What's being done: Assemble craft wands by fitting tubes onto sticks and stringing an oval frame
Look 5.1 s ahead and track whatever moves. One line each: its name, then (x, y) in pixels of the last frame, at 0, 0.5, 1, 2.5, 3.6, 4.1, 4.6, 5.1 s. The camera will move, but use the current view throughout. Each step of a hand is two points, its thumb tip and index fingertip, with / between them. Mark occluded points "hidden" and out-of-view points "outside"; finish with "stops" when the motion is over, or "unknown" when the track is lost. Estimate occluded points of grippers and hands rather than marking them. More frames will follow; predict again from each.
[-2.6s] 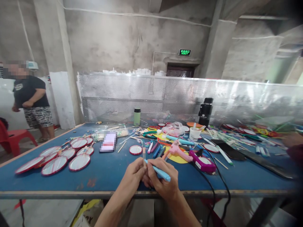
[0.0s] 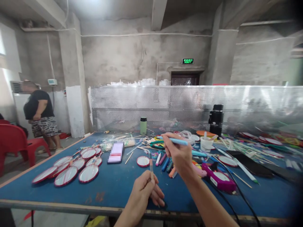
light blue marker: (174, 141) (157, 139) (157, 138) (165, 133) (169, 133) (172, 134) (168, 134) (167, 134)
right hand: (164, 136)/(162, 136) (158, 133)/(154, 137) (160, 135)/(161, 137) (165, 132)/(166, 131) (176, 125)/(176, 134) (172, 128)/(173, 133) (168, 131)/(166, 132) (169, 130)/(168, 135)

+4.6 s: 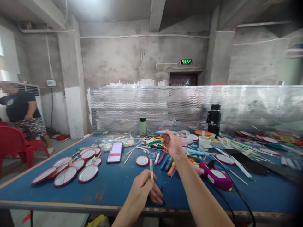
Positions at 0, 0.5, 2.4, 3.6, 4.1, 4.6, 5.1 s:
light blue marker: (166, 133) (165, 133) hidden hidden (167, 148) (167, 158) (168, 168)
orange marker: (171, 170) (171, 170) (171, 170) (171, 170) (171, 170) (171, 170) (169, 159)
right hand: (165, 130)/(164, 131) (167, 130)/(166, 134) (172, 163)/(172, 164) unknown

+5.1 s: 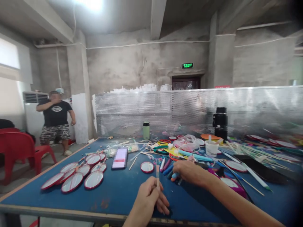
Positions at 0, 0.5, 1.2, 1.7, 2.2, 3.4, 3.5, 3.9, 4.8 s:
light blue marker: (174, 176) (177, 155) (176, 159) (180, 157) (172, 158) hidden hidden hidden hidden
orange marker: (175, 167) (172, 156) (172, 157) (175, 154) (168, 156) hidden hidden hidden hidden
right hand: (174, 175)/(173, 182) (170, 148)/(170, 149) (172, 151)/(170, 150) (172, 149)/(176, 150) (164, 152)/(165, 152) (172, 140)/(172, 144) (173, 143)/(175, 149) (175, 150)/(174, 153) (173, 155)/(173, 159)

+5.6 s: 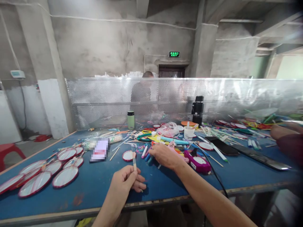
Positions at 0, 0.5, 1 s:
dark teal marker: (149, 157) (164, 148) (156, 160)
right hand: (154, 154)/(153, 157) (158, 148)/(154, 146) (160, 153)/(157, 154)

